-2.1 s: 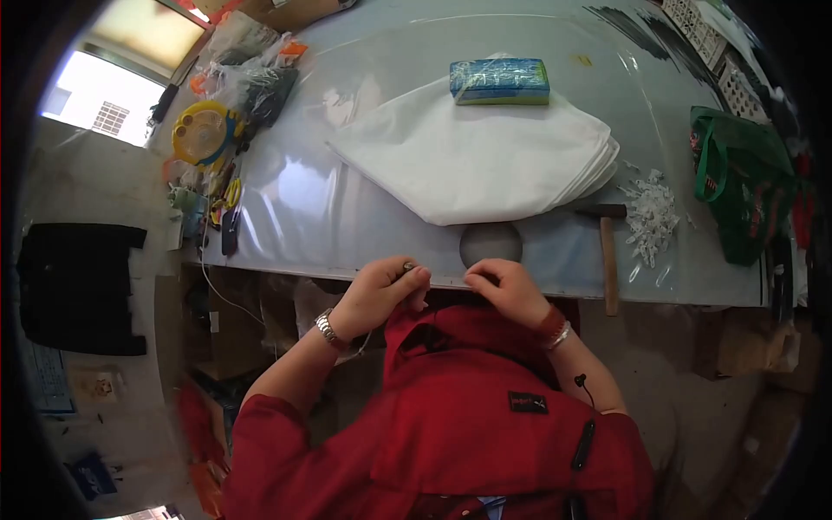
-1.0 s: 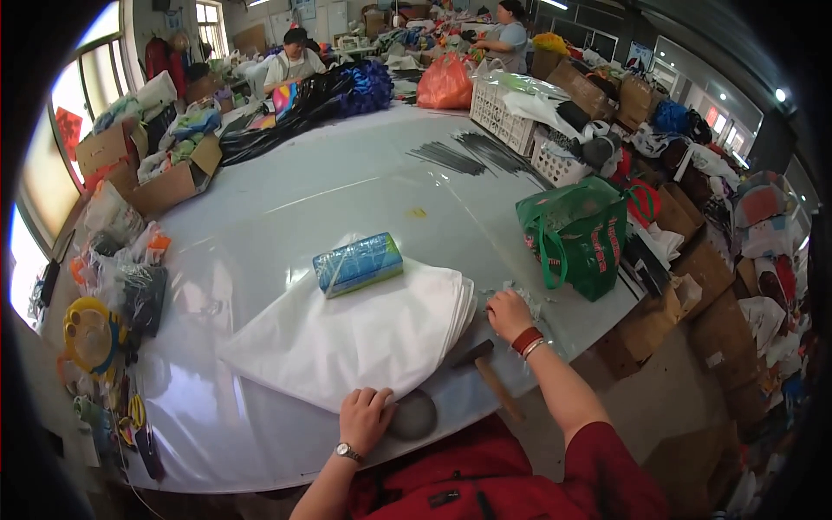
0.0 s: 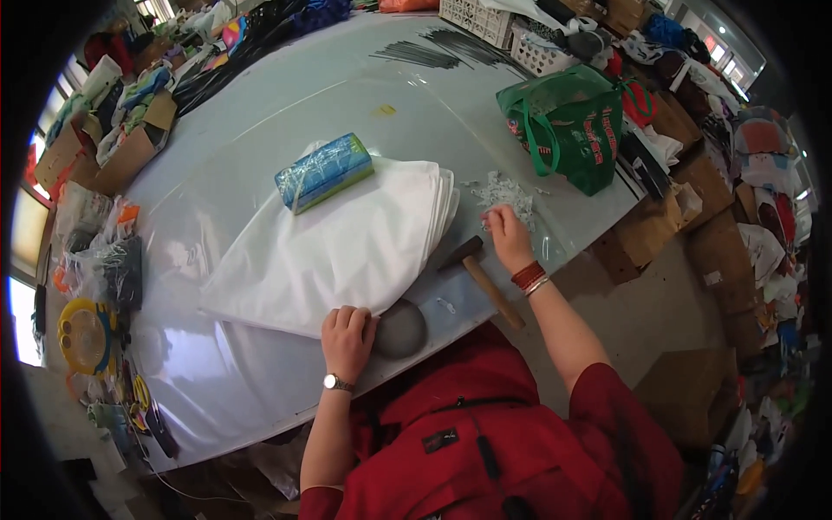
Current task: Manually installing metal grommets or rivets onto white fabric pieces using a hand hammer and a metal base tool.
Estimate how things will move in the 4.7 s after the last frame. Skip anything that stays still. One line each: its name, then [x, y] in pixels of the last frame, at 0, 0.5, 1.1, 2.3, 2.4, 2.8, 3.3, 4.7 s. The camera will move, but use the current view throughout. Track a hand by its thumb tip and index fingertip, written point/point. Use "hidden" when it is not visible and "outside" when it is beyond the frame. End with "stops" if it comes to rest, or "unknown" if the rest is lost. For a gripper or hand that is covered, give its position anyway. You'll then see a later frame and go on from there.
white fabric piece: [338, 247] [338, 247] [338, 247] [337, 264] [337, 264] [337, 269] [337, 264] [333, 273]
left hand: [374, 318]/[366, 318] [378, 345]/[366, 344] [345, 363]/[335, 360] [354, 366]/[367, 355] [355, 364]/[366, 354] [356, 365]/[364, 354] [354, 359]/[363, 347] [359, 365]/[365, 354]
right hand: [492, 212]/[489, 214] [454, 332]/[450, 327] [375, 374]/[379, 370] [389, 365]/[377, 362] [386, 362]/[375, 359] [381, 364]/[372, 358] [368, 338]/[366, 331] [375, 346]/[371, 341]

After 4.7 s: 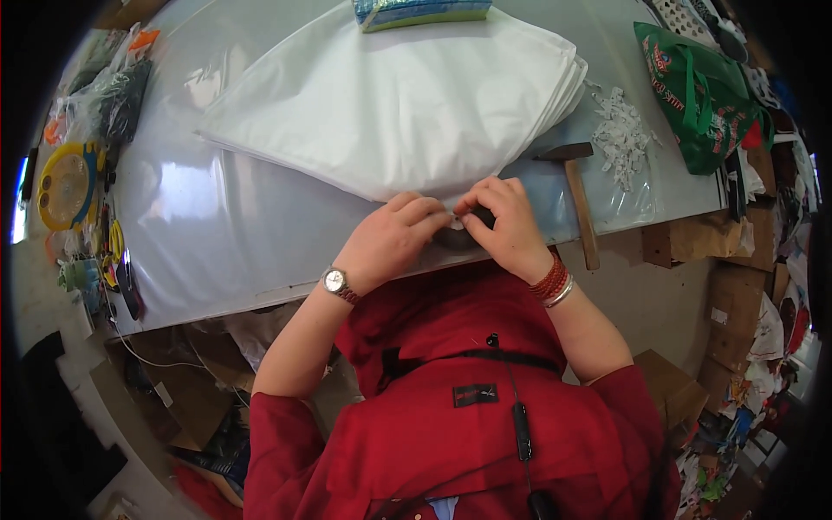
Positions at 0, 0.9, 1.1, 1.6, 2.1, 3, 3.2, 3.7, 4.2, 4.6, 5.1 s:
wooden-handled hammer: [578, 194] [578, 194] [578, 194] [524, 247] [548, 206] [592, 185] stops
small metal punch: hidden [464, 190] [468, 207] [454, 218] [433, 185] outside hidden hidden hidden [471, 223] [473, 218]
white fabric piece: [403, 101] [418, 103] [416, 107] [399, 106] [410, 97] [416, 54] [409, 46] stops
white fabric piece: hidden hidden hidden hidden hidden [455, 107] [455, 107] [440, 92] stops
small white tab: [455, 221] [462, 197] [466, 223] [459, 218] [453, 214] [400, 90] [388, 65] stops
small white tab: hidden hidden hidden hidden hidden [582, 135] [528, 172] [504, 208] [520, 197] [506, 206] [503, 195]
left hand: [431, 241]/[450, 225] [468, 205]/[468, 190] [468, 219]/[468, 205] [456, 233]/[454, 221] [440, 190]/[438, 194] outside [460, 120]/[435, 92] [475, 191]/[486, 176] [471, 168]/[478, 154] [462, 212]/[493, 196] [461, 214]/[496, 197]
right hand: [467, 217]/[464, 208] [485, 210]/[486, 189] [578, 199]/[591, 183] [535, 301]/[537, 268] [557, 226]/[561, 207] [594, 144]/[593, 141] [546, 185]/[544, 178] [513, 219]/[514, 209] [526, 210]/[528, 199] [519, 227]/[510, 214] [517, 219]/[509, 207]

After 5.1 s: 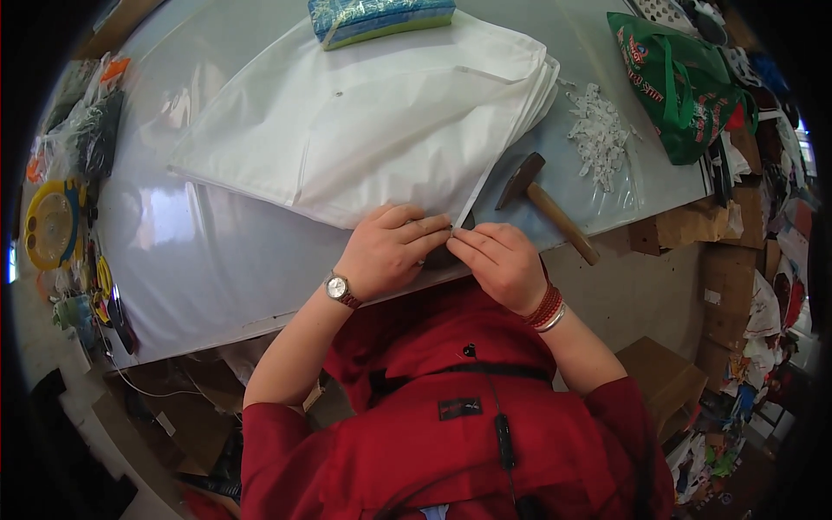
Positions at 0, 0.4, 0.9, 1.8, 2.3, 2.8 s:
wooden-handled hammer: [547, 207] [547, 207] [547, 207] [554, 203] [504, 256] [549, 200]
small metal punch: [424, 255] [426, 251] [428, 246] [477, 215] [434, 205] [459, 217]
white fabric piece: [385, 134] [383, 136] [391, 137] [405, 135] [385, 148] [402, 132]
left hand: [414, 250]/[446, 232] [416, 249]/[444, 230] [428, 243]/[446, 219] [468, 228]/[472, 213] [437, 227]/[434, 216] [448, 220]/[441, 209]
right hand: [469, 252]/[458, 243] [458, 220]/[460, 214] [464, 219]/[467, 207] [563, 218]/[573, 205] [522, 279]/[520, 263] [563, 215]/[567, 204]

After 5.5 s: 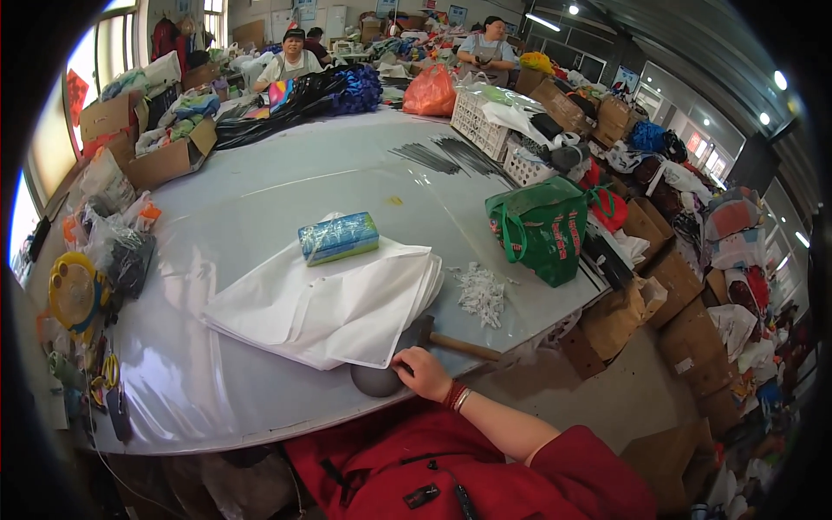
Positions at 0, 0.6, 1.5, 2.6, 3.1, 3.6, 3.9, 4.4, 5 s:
white fabric piece: [348, 308] [348, 308] [348, 308] [341, 256] [336, 261] [337, 267] [337, 271] stops
right hand: [398, 369]/[396, 364] [408, 364]/[408, 358] [399, 369]/[401, 362] [391, 339]/[386, 333] [390, 340]/[384, 334] [390, 343]/[382, 337] [390, 346]/[382, 338] [385, 340]/[377, 334] [383, 347]/[376, 339]

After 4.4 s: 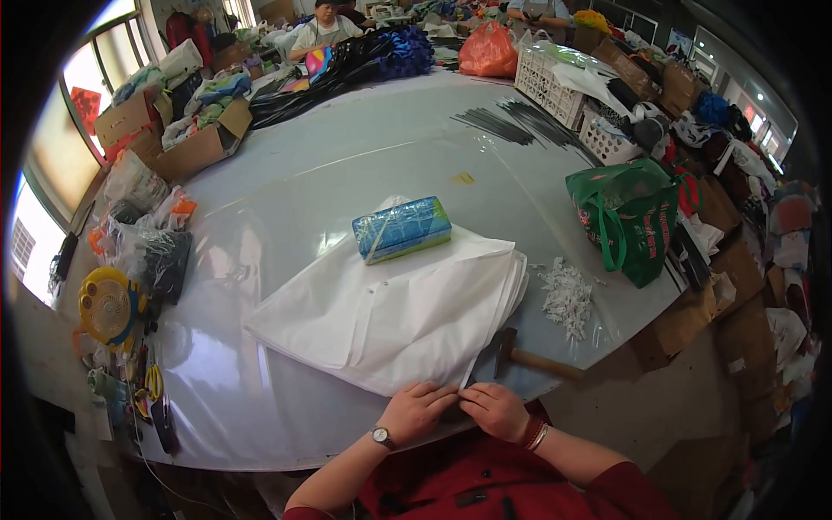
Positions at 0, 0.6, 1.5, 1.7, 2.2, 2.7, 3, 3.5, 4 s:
white fabric piece: [403, 313] [401, 324] [399, 319] [396, 326] [398, 324] [395, 331] [394, 339] [388, 352] [404, 335]
small white tab: [460, 401] [456, 402] [450, 397] [449, 396] [453, 398] [449, 401] [449, 409] [448, 423] [446, 396]
left hand: [437, 415]/[455, 395] [434, 420]/[454, 403] [430, 412]/[450, 394] [430, 415]/[449, 399] [433, 419]/[456, 402] [431, 420]/[450, 403] [436, 450]/[452, 432] [434, 443]/[443, 431] [437, 394]/[439, 383]
right hand: [471, 411]/[462, 405] [468, 419]/[460, 411] [464, 408]/[455, 399] [456, 397]/[454, 390] [459, 394]/[459, 391] [455, 394]/[453, 389] [458, 422]/[459, 417] [455, 417]/[454, 412] [456, 390]/[457, 384]

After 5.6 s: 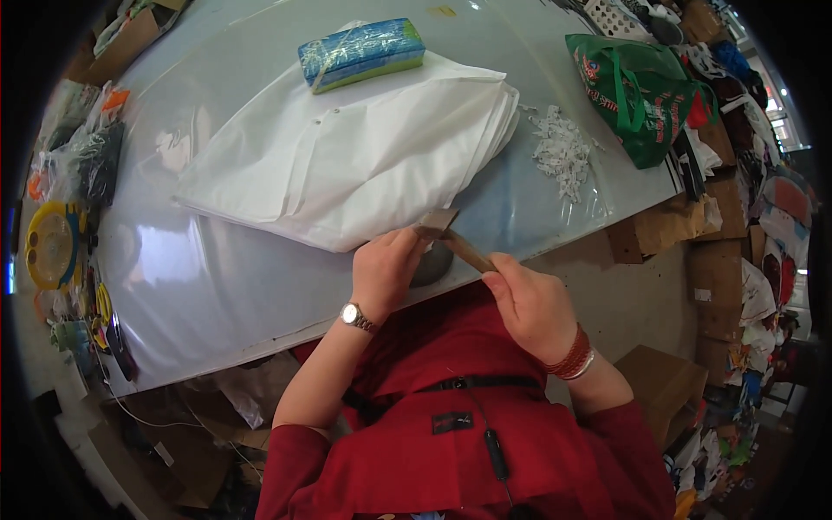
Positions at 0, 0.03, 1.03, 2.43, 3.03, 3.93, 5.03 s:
wooden-handled hammer: [469, 253] [467, 254] [475, 243] [508, 221] stops
small metal punch: [424, 238] [422, 234] [408, 178] [381, 214] hidden hidden [411, 241]
white fabric piece: [368, 155] [370, 155] [368, 121] stops
small white tab: hidden hidden hidden [480, 228] [432, 275] [420, 266] [423, 266]
left hand: [423, 243]/[419, 233] [417, 238]/[413, 230] [427, 192]/[420, 190] [386, 239]/[390, 221] [389, 269]/[401, 253] [391, 288]/[419, 268] [414, 254]/[414, 239]
right hand: [494, 282]/[494, 259] [488, 281]/[489, 260] [497, 256]/[495, 245] [493, 237]/[490, 227] [445, 287]/[437, 280] [430, 273]/[424, 265] [435, 259]/[438, 248]

